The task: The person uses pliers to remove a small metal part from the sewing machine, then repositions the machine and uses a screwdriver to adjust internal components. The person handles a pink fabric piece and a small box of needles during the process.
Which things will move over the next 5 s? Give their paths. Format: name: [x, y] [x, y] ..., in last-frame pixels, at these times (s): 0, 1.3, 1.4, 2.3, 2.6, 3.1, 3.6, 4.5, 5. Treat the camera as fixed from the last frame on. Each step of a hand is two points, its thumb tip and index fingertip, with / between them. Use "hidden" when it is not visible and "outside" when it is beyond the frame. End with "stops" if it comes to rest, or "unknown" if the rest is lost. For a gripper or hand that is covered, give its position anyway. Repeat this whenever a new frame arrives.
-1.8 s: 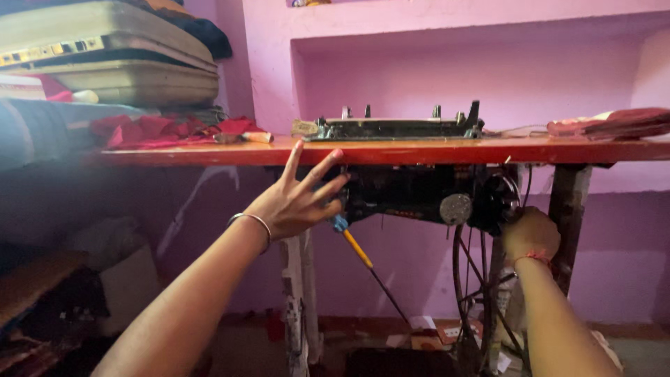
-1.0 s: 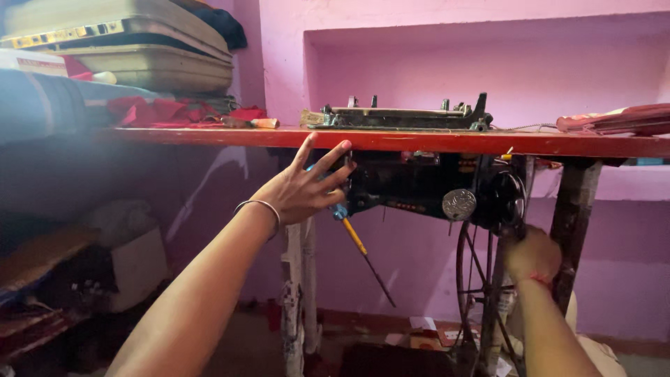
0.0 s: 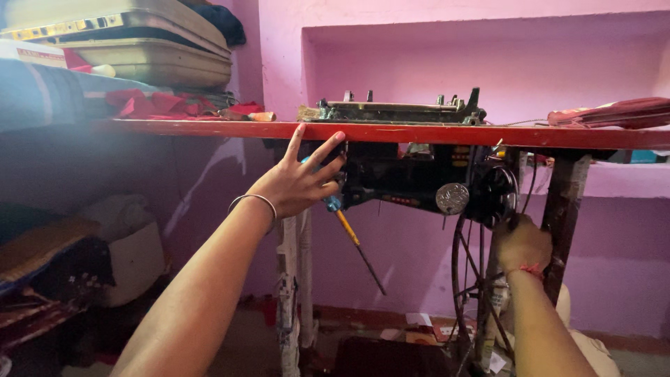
screwdriver with blue handle and yellow shaft: [347, 227] [348, 233] [348, 233] [351, 174] [317, 77] [304, 88] [297, 86] [282, 92] [279, 96]
left hand: [318, 191]/[327, 187] [317, 197]/[330, 186] [315, 197]/[329, 188] [306, 146]/[304, 140] [273, 96]/[264, 94] [276, 102]/[268, 104] [276, 102]/[268, 102] [272, 109]/[272, 116] [262, 111]/[260, 117]
right hand: [502, 218]/[510, 221] [508, 215]/[516, 212] [509, 217]/[518, 214] [396, 152]/[402, 151] [374, 133]/[373, 115] [367, 143]/[374, 119] [357, 136]/[358, 111] [373, 109]/[373, 105] [337, 107]/[338, 97]

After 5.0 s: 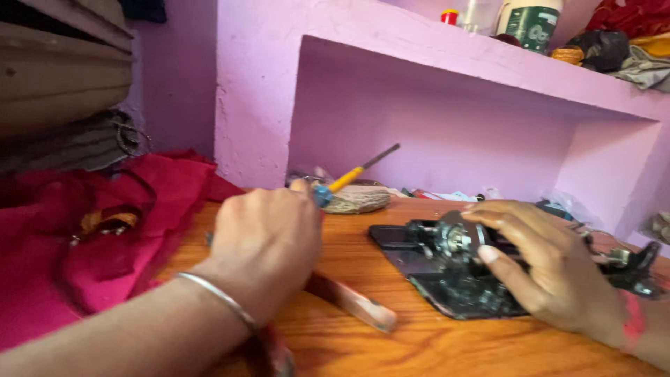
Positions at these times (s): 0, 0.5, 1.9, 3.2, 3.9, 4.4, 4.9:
screwdriver with blue handle and yellow shaft: [344, 180] [330, 146] [316, 78] [295, 34] [296, 44] [319, 44] [352, 77]
left hand: [307, 208]/[295, 213] [295, 188]/[274, 176] [294, 208]/[280, 201] [287, 200]/[286, 179] [291, 202]/[288, 187] [293, 204]/[290, 189] [287, 205]/[280, 199]
right hand: [487, 246]/[473, 216] [482, 241]/[472, 207] [444, 226]/[438, 195] [450, 230]/[445, 198] [450, 234]/[447, 204] [448, 236]/[444, 203] [446, 244]/[442, 196]

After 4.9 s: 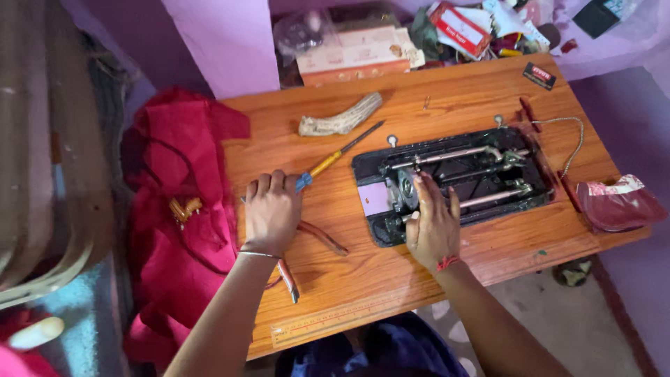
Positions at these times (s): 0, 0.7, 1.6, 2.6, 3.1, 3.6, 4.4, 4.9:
screwdriver with blue handle and yellow shaft: [325, 163] [367, 181] [367, 181] [296, 169] [262, 202] [280, 198] [282, 177] [286, 184]
left hand: [296, 190]/[290, 181] [366, 225]/[356, 197] [363, 251]/[332, 223] [308, 192]/[289, 160] [257, 225]/[250, 200] [257, 224]/[261, 198] [252, 195]/[242, 177] [262, 202]/[254, 188]
right hand: [414, 214]/[420, 178] [425, 234]/[440, 202] [431, 241]/[452, 201] [401, 205]/[413, 165] [408, 176]/[408, 154] [364, 173]/[359, 178] [363, 167]/[361, 167] [366, 172]/[363, 169]

